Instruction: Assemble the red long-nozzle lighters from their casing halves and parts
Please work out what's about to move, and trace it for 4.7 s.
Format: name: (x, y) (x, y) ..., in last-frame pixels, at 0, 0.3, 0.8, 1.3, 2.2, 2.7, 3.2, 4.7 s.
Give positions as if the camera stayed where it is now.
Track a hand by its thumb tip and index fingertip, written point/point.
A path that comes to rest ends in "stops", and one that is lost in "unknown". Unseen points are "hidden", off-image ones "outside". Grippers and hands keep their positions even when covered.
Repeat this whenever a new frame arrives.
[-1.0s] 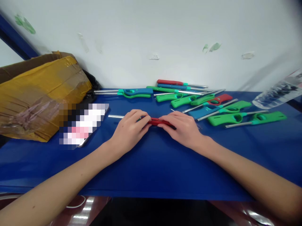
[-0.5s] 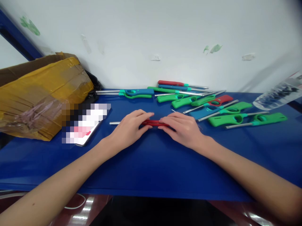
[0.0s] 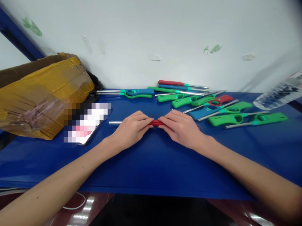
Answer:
red long-nozzle lighter body with teal trigger and inner parts: (154, 124) (154, 125) (154, 126) (152, 126) (157, 130) (155, 125) (155, 124) (154, 127)
red lighter casing half: (157, 122) (157, 123) (157, 124) (156, 124) (166, 130) (161, 123) (164, 122) (164, 117)
left hand: (152, 125)/(155, 122) (155, 127)/(157, 123) (155, 128)/(155, 123) (150, 128)/(151, 125) (151, 130)/(157, 124) (150, 126)/(153, 122) (151, 126)/(154, 121) (152, 132)/(152, 110)
right hand: (161, 125)/(159, 122) (160, 125)/(158, 122) (160, 126)/(159, 125) (160, 127)/(159, 124) (162, 125)/(174, 134) (163, 127)/(162, 125) (164, 127)/(163, 116) (168, 120)/(162, 116)

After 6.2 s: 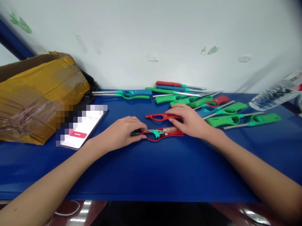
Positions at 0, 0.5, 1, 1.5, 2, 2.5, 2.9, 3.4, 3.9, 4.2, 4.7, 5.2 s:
red lighter casing half: (164, 117) (165, 114) (165, 114) (165, 114) (165, 114) (165, 114) (165, 114) (165, 114) (166, 115) (166, 115) (164, 110) (162, 112)
left hand: (145, 136)/(149, 134) (147, 136)/(150, 135) (146, 137)/(151, 137) (146, 138)/(149, 138) (144, 136)/(149, 133) (146, 138)/(151, 138) (148, 139)/(150, 139) (146, 139)/(151, 134) (147, 139)/(152, 138) (147, 139)/(151, 138) (146, 136)/(150, 134) (136, 135)/(140, 126)
right hand: (172, 119)/(164, 115) (162, 135)/(157, 135) (161, 135)/(157, 136) (154, 141)/(155, 135) (155, 141)/(157, 135) (155, 140)/(156, 137) (157, 135)/(158, 134) (176, 117)/(172, 117) (174, 118)/(167, 114) (173, 119)/(168, 114) (174, 114)/(170, 108) (174, 119)/(169, 112)

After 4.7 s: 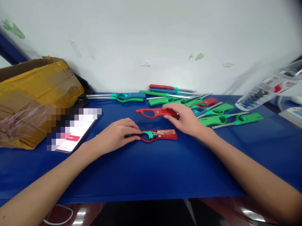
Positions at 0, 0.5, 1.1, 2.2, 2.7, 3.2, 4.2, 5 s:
red lighter casing half: (157, 112) (154, 114) (153, 118) (154, 134) stops
left hand: (139, 137)/(143, 136) (130, 137)/(134, 128) (130, 132)/(136, 130) (131, 132)/(137, 128) (134, 131)/(138, 130) (142, 137)/(146, 127) (147, 141)/(147, 134) (141, 138)/(144, 131)
right hand: (166, 116)/(162, 110) (166, 120)/(161, 114) (164, 123)/(159, 117) (162, 139)/(157, 132) (164, 138)/(157, 132) (163, 139)/(157, 133) (163, 138)/(157, 134) (159, 137)/(152, 130)

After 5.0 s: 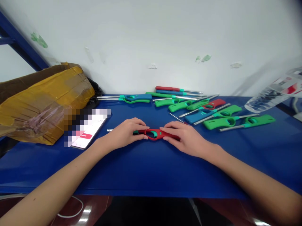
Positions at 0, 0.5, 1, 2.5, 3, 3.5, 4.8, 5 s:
red long-nozzle lighter body with teal trigger and inner parts: (151, 134) (152, 135) (152, 133) (156, 124) (157, 125) (157, 128) (157, 132) (157, 132)
red lighter casing half: (160, 134) (161, 134) (160, 131) (161, 122) (161, 123) (163, 123) (171, 120) (172, 120)
left hand: (148, 137)/(151, 130) (149, 138)/(151, 131) (149, 136)/(151, 129) (156, 126)/(158, 123) (157, 127)/(157, 125) (156, 130)/(159, 121) (152, 136)/(153, 132) (153, 135)/(154, 131)
right hand: (166, 137)/(159, 130) (166, 137)/(159, 132) (165, 134)/(158, 129) (165, 125)/(162, 121) (166, 125)/(162, 121) (166, 126)/(160, 121) (169, 129)/(164, 116) (171, 128)/(165, 115)

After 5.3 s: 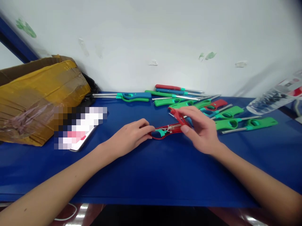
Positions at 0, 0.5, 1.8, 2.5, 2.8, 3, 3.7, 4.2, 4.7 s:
red lighter casing half: (179, 117) (181, 121) (181, 114) (172, 121) (173, 119) stops
left hand: (151, 136)/(155, 132) (150, 135)/(154, 132) (150, 136)/(153, 134) (149, 134)/(155, 132) (149, 133)/(156, 132) (148, 133)/(156, 132) (149, 134)/(155, 134) (150, 138)/(154, 138) (152, 138)/(153, 138)
right hand: (181, 126)/(174, 112) (185, 110)/(171, 117) (181, 116)/(172, 110) (171, 128)/(167, 116) (172, 126)/(168, 113) (171, 123)/(166, 111) (167, 134)/(164, 136) (164, 136)/(163, 137) (160, 142)/(165, 139)

